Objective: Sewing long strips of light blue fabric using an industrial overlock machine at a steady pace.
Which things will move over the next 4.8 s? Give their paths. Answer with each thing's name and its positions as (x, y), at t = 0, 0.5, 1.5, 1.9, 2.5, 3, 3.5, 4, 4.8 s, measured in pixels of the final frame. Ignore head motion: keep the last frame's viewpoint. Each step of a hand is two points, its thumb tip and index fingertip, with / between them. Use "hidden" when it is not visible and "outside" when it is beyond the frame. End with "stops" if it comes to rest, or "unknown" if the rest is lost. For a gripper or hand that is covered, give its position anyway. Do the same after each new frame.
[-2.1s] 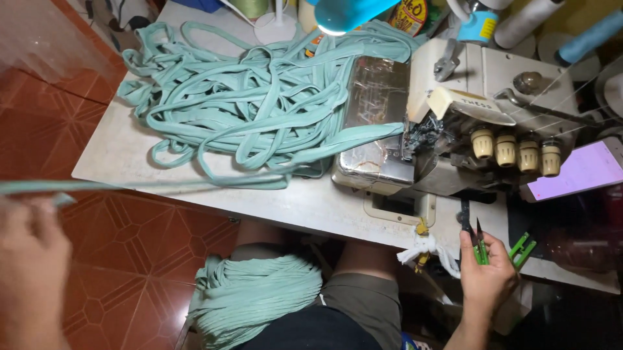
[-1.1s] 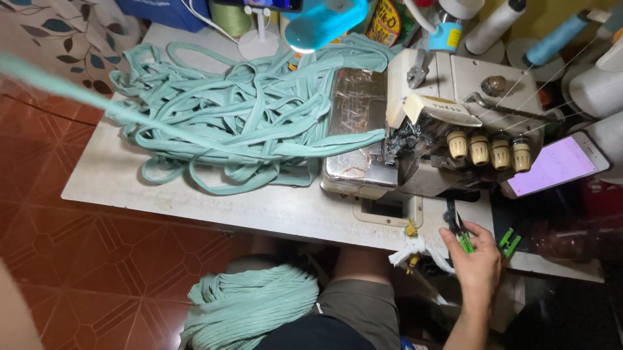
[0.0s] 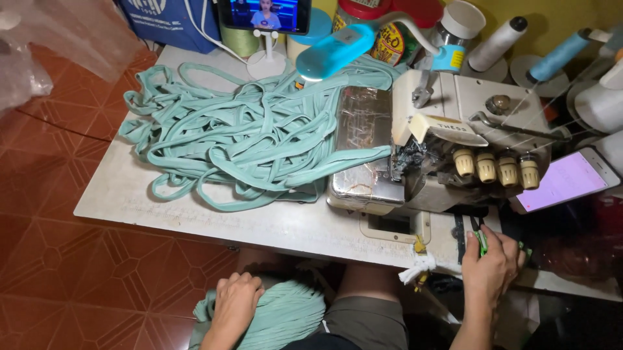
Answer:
light blue fabric strip: hidden hidden (222, 302) (315, 282) (392, 244) (410, 243) (415, 239) (412, 242) (386, 251)
left hand: (262, 291)/(259, 293) (258, 298)/(258, 298) (125, 312)/(111, 315) (287, 256)/(289, 250) (399, 189)/(400, 186) (385, 178)/(386, 182) (363, 191)/(374, 192) (380, 183)/(385, 176) (374, 219)/(408, 191)
right hand: (472, 234)/(484, 227) (488, 253)/(497, 253) (328, 297)/(331, 301) (353, 317)/(360, 291) (387, 282)/(381, 261) (424, 291)/(424, 272) (433, 283)/(442, 281) (436, 285)/(437, 293) (368, 293)/(381, 302)

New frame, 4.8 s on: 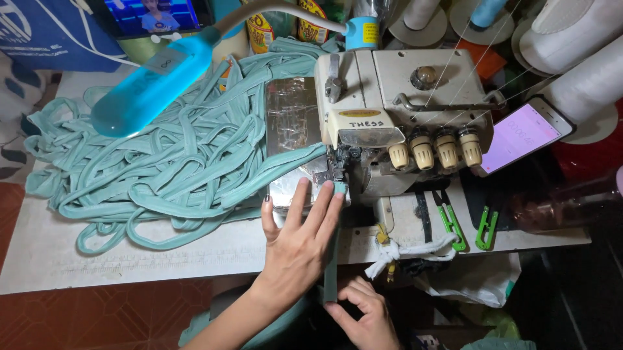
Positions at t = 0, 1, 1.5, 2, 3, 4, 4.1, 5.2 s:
light blue fabric strip: (332, 258) (341, 243) (333, 255) (333, 267) (332, 260) (347, 270) (346, 269) (341, 223)
left hand: (310, 229)/(337, 192) (321, 286)/(336, 252) (311, 336)/(317, 316) outside/(328, 337) outside/(315, 328) (311, 211)/(346, 199) (313, 212)/(347, 199) (315, 226)/(341, 200)
right hand: (326, 302)/(341, 308) (344, 301)/(339, 298) (324, 326)/(325, 323) outside outside outside outside (335, 243)/(339, 248)

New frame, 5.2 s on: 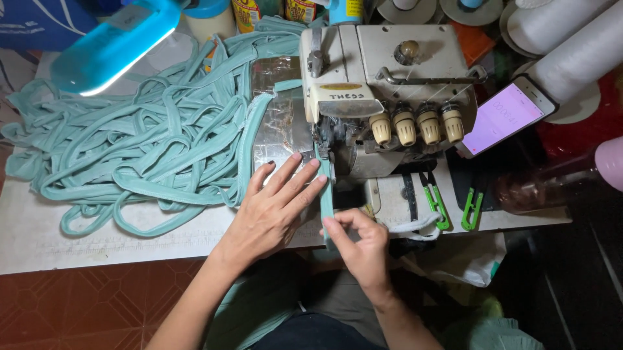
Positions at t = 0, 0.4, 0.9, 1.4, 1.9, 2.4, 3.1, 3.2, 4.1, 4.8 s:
light blue fabric strip: (326, 199) (329, 196) (328, 227) (325, 240) (325, 241) (344, 264) (330, 242) (329, 241) (329, 211) (324, 181)
left hand: (301, 202)/(326, 176) (305, 201)/(329, 175) (296, 272)/(309, 255) (320, 333)/(325, 313) (323, 337)/(319, 306) (302, 222)/(319, 211) (311, 193)/(323, 180) (310, 194)/(322, 181) (314, 197)/(330, 183) (314, 212)/(322, 189)
right hand: (321, 219)/(325, 224) (328, 201)/(324, 201) (327, 298)/(330, 294) (320, 345)/(323, 343) (325, 345)/(335, 327) outside outside outside (330, 245)/(317, 250) (326, 214)/(318, 215)

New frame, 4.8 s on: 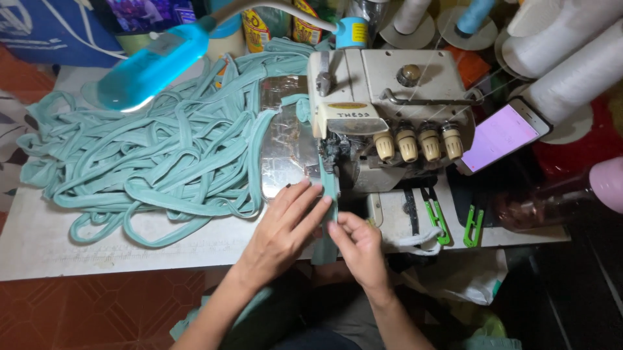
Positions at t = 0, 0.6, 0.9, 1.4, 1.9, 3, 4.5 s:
light blue fabric strip: (330, 194) (334, 214) (330, 217) (328, 216) (335, 216) (336, 188) (266, 109)
left hand: (320, 223)/(328, 201) (314, 276)/(315, 249) (323, 284)/(326, 259) (325, 287)/(321, 259) (309, 269)/(311, 240) (318, 196)/(333, 188) (125, 101)/(117, 100)
right hand: (330, 226)/(322, 227) (333, 280)/(336, 272) (330, 294)/(330, 288) (324, 295)/(334, 308) (339, 296)/(332, 293) (331, 213)/(325, 220) (347, 246)/(342, 267)

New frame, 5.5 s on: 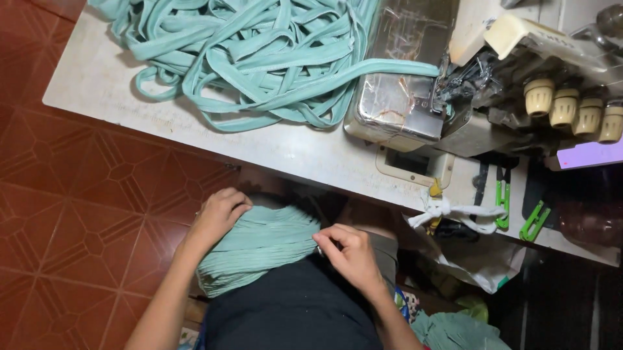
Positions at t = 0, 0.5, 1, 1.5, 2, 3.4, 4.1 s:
light blue fabric strip: hidden hidden (268, 233) (282, 209) (337, 173) (432, 186) (446, 187)
left hand: (251, 207)/(250, 208) (275, 221)/(272, 217) (264, 239)/(268, 233) (196, 202)/(189, 205) (238, 86)/(260, 73) (424, 96)/(427, 99) (407, 106)/(417, 106)
right hand: (316, 236)/(318, 244) (301, 246)/(303, 250) (270, 252)/(275, 240) (369, 226)/(366, 225) (404, 254)/(392, 247) (436, 244)/(437, 227) (467, 245)/(469, 248)

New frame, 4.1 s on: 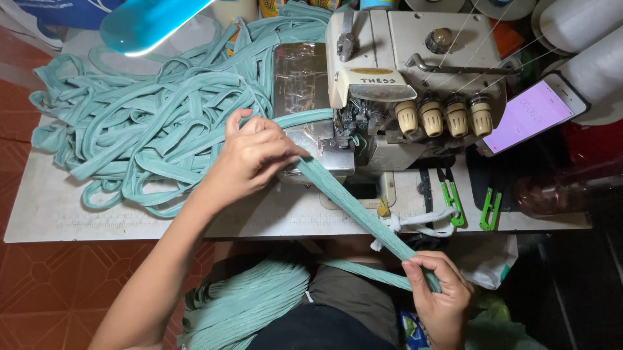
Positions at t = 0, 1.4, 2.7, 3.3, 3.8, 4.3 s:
light blue fabric strip: (297, 118) (297, 118) (297, 118) (297, 118) (207, 86) (212, 87)
light blue fabric strip: (362, 216) (340, 219) (343, 176) (343, 199) (348, 211) (346, 222)
left hand: (297, 159)/(308, 156) (309, 184)/(344, 146) (332, 191)/(344, 159) (271, 143)/(279, 109) (142, 137)/(125, 111) outside
right hand: (407, 261)/(410, 263) (335, 279)/(330, 282) (347, 186)/(341, 187) (334, 253)/(333, 246) (334, 288)/(340, 282) (337, 295)/(342, 296)

